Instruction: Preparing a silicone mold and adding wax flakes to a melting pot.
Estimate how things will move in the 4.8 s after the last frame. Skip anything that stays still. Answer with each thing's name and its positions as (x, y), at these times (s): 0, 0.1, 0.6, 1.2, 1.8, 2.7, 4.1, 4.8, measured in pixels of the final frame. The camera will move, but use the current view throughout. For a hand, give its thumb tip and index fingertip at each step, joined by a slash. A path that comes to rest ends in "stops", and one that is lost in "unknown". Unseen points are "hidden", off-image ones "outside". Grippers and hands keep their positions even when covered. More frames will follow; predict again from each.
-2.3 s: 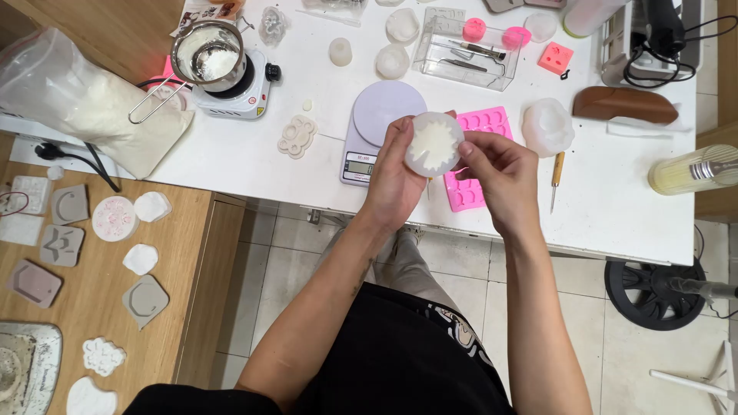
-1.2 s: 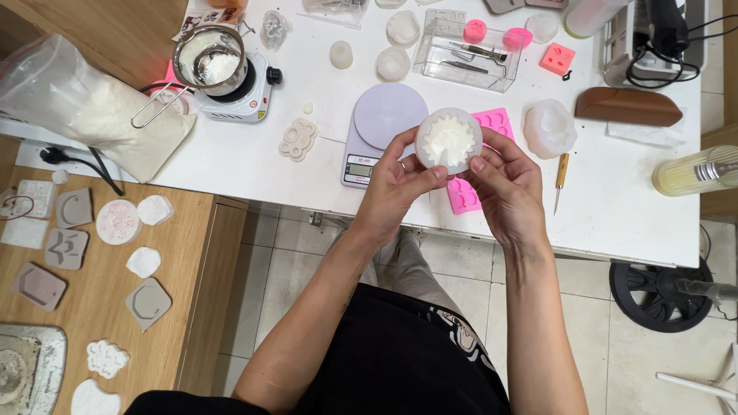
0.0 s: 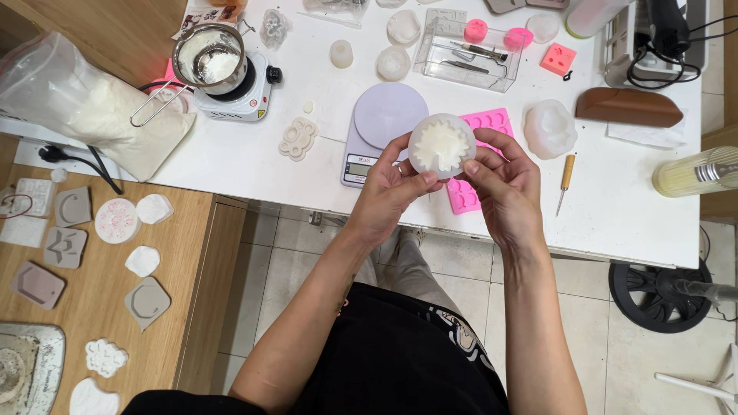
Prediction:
round translucent silicone flower mold: (442, 145) (441, 145) (439, 147) (439, 164) (445, 157) (448, 167) (495, 172) (491, 177)
left hand: (435, 174)/(425, 132) (433, 173)/(423, 132) (434, 177)/(419, 130) (420, 176)/(418, 157) (414, 145)/(427, 153) (457, 162)/(455, 157) (391, 163)/(402, 163) (395, 158)/(413, 161)
right hand: (469, 165)/(480, 133) (470, 164)/(480, 132) (466, 164)/(474, 136) (474, 138)/(453, 141) (480, 144)/(467, 138) (480, 145)/(479, 141) (537, 153)/(527, 156) (532, 157)/(522, 162)

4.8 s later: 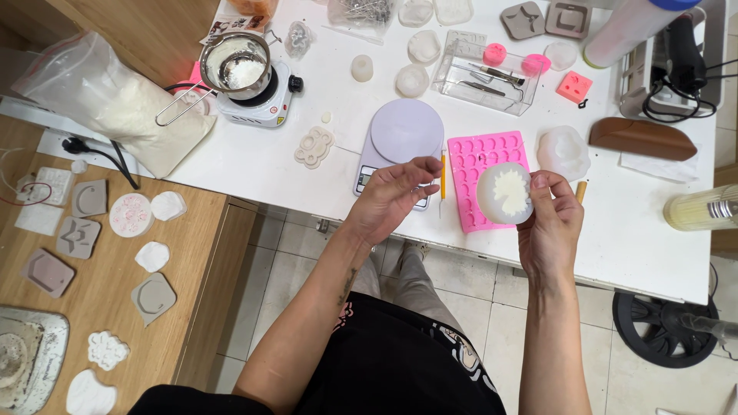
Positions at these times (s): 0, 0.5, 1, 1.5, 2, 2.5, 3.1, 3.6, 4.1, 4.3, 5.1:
round translucent silicone flower mold: (505, 194) (481, 186) (442, 183) (443, 143) (456, 105) (465, 93) (456, 44) (432, 46) (417, 29) (418, 22) (419, 18)
left hand: (414, 169)/(431, 173) (391, 296)/(382, 291) (326, 355)/(298, 316) (355, 109)/(346, 92) (372, 126)/(368, 127) (373, 121)/(354, 135) (427, 46)/(435, 45) (421, 9)/(429, 7) outside outside outside
right hand: (548, 177)/(537, 181) (512, 176)/(507, 174) (472, 162)/(466, 166) (469, 123)/(462, 127) (482, 81)/(474, 91) (494, 68)/(489, 76) (495, 31)/(496, 23) (460, 27)/(456, 13) (450, 11)/(446, 15) (453, 4)/(449, 9) outside

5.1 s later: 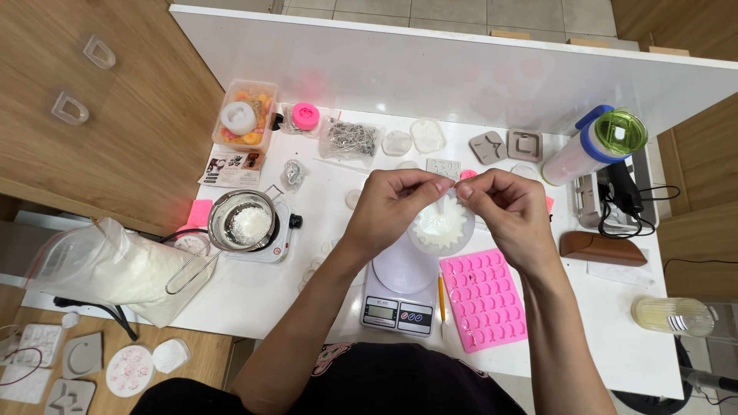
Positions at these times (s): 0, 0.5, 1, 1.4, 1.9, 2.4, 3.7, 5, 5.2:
round translucent silicone flower mold: (441, 224) (433, 216) (430, 213) (423, 209) (422, 202) (419, 200) (422, 206) (239, 224) (240, 225)
left hand: (443, 186)/(450, 185) (430, 183)/(438, 191) (426, 181)/(433, 189) (416, 177)/(424, 187) (421, 173)/(426, 183) (430, 177)/(430, 177) (410, 185)/(418, 187) (233, 236)/(222, 243) (229, 234)/(219, 242)
right hand: (460, 191)/(462, 199) (462, 193)/(460, 206) (460, 193)/(462, 196) (453, 186)/(455, 183) (451, 187)/(454, 175) (443, 200)/(455, 190) (451, 196)/(461, 185) (255, 226)/(266, 220) (259, 224)/(267, 220)

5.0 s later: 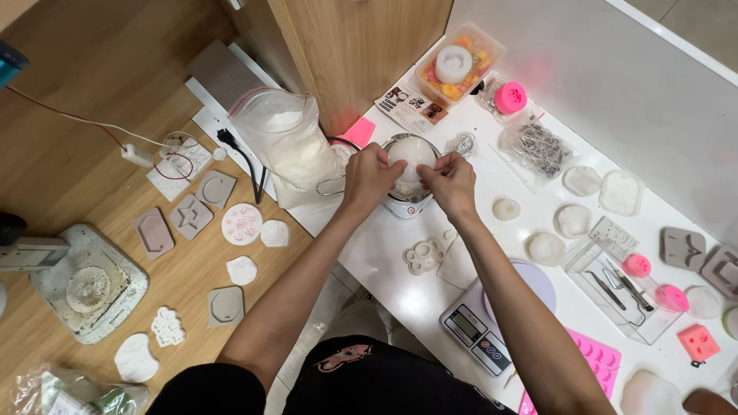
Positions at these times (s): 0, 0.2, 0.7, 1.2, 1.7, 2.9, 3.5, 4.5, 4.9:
left hand: (403, 168)/(388, 169) (399, 165)/(385, 165) (399, 154)/(386, 151) (385, 157)/(397, 148) (399, 159)/(402, 151) (407, 140)/(415, 153) (406, 151)/(409, 148) (392, 145)/(397, 142) (387, 142)/(397, 136)
right hand: (421, 170)/(433, 171) (423, 170)/(432, 170) (424, 163)/(433, 161) (429, 173)/(429, 167) (441, 161)/(436, 156) (437, 154)/(427, 144) (431, 135)/(434, 129) (426, 164)/(418, 128) (431, 165)/(418, 125)

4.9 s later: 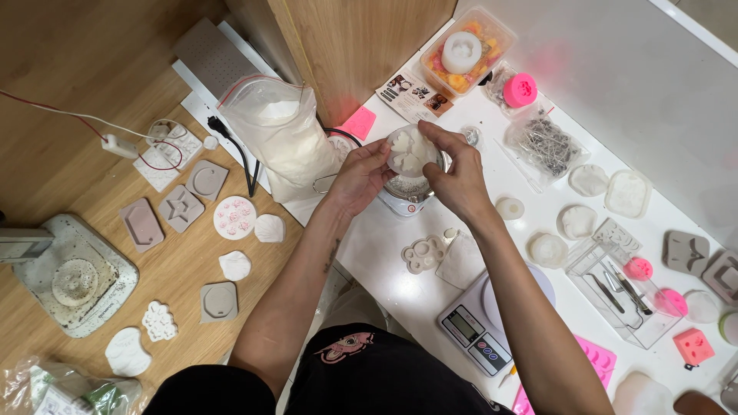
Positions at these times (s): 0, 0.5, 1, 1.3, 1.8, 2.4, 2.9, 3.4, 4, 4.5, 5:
round translucent silicone flower mold: (411, 151) (415, 153) (491, 190) (546, 221) (487, 201) (440, 165) (445, 161) (433, 163) (438, 157) (443, 156) (450, 153)
left hand: (388, 144)/(398, 137) (389, 149)/(398, 142) (472, 180)/(471, 178) (527, 200)/(523, 202) (492, 170)/(493, 175) (438, 134)/(447, 141) (435, 138)/(438, 138) (429, 128)/(444, 144) (438, 127)/(447, 138) (441, 140)/(444, 138) (436, 129)/(445, 134)
right hand: (435, 173)/(422, 129) (443, 173)/(429, 128) (520, 197)/(520, 180) (578, 232)/(581, 213) (515, 210)/(523, 195) (465, 159)/(458, 151) (463, 157)/(466, 145) (443, 150)/(438, 139) (447, 145)/(446, 134) (455, 142)/(457, 133) (467, 142)/(472, 134)

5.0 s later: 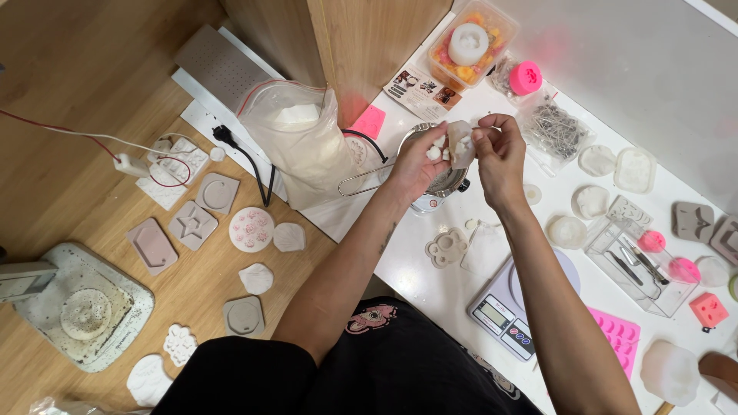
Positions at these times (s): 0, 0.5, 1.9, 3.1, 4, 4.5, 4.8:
left hand: (444, 121)/(450, 126) (449, 141)/(449, 129) (453, 137)/(449, 127) (443, 138)/(434, 134) (455, 140)/(452, 131) (455, 145)/(454, 127) (467, 144)/(462, 124)
right hand: (478, 132)/(482, 123) (470, 130)/(477, 121) (463, 133)/(471, 123) (476, 138)/(489, 131) (490, 129)/(499, 122) stops

